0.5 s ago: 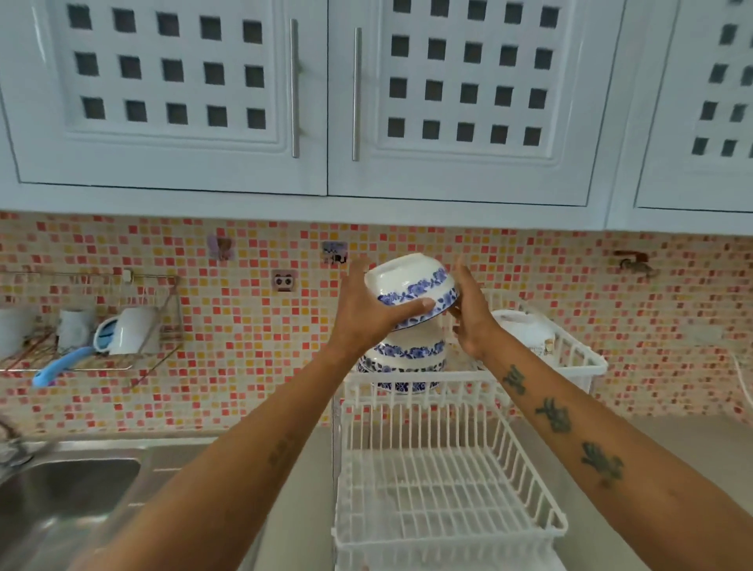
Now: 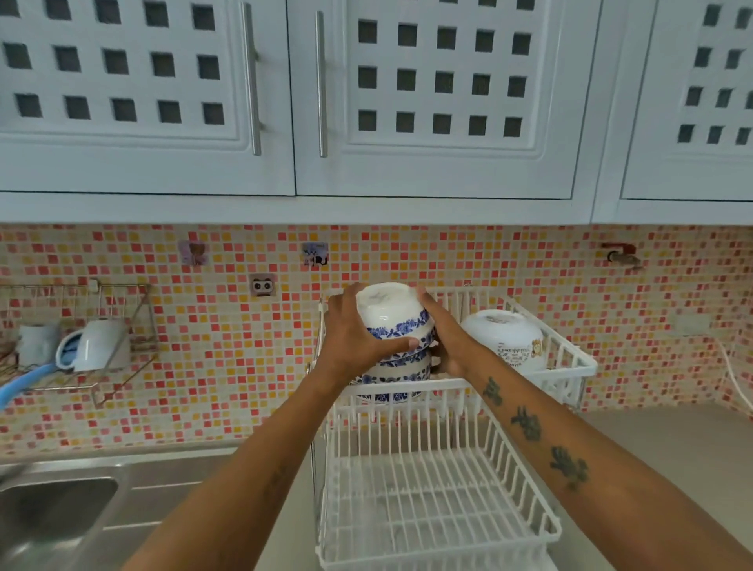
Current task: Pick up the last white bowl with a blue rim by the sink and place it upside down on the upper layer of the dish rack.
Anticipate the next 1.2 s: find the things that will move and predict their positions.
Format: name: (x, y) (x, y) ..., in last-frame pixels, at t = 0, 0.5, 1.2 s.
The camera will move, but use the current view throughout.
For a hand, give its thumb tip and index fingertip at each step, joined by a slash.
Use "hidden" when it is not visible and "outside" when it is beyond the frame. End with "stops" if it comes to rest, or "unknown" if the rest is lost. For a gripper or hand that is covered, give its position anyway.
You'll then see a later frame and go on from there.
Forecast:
white bowl with blue floral rim: (392, 312) (394, 325) (392, 329)
left hand: (416, 344)/(367, 286) (413, 355)/(362, 286) (378, 307)/(352, 310)
right hand: (418, 289)/(403, 314) (411, 304)/(397, 327) (406, 312)/(401, 326)

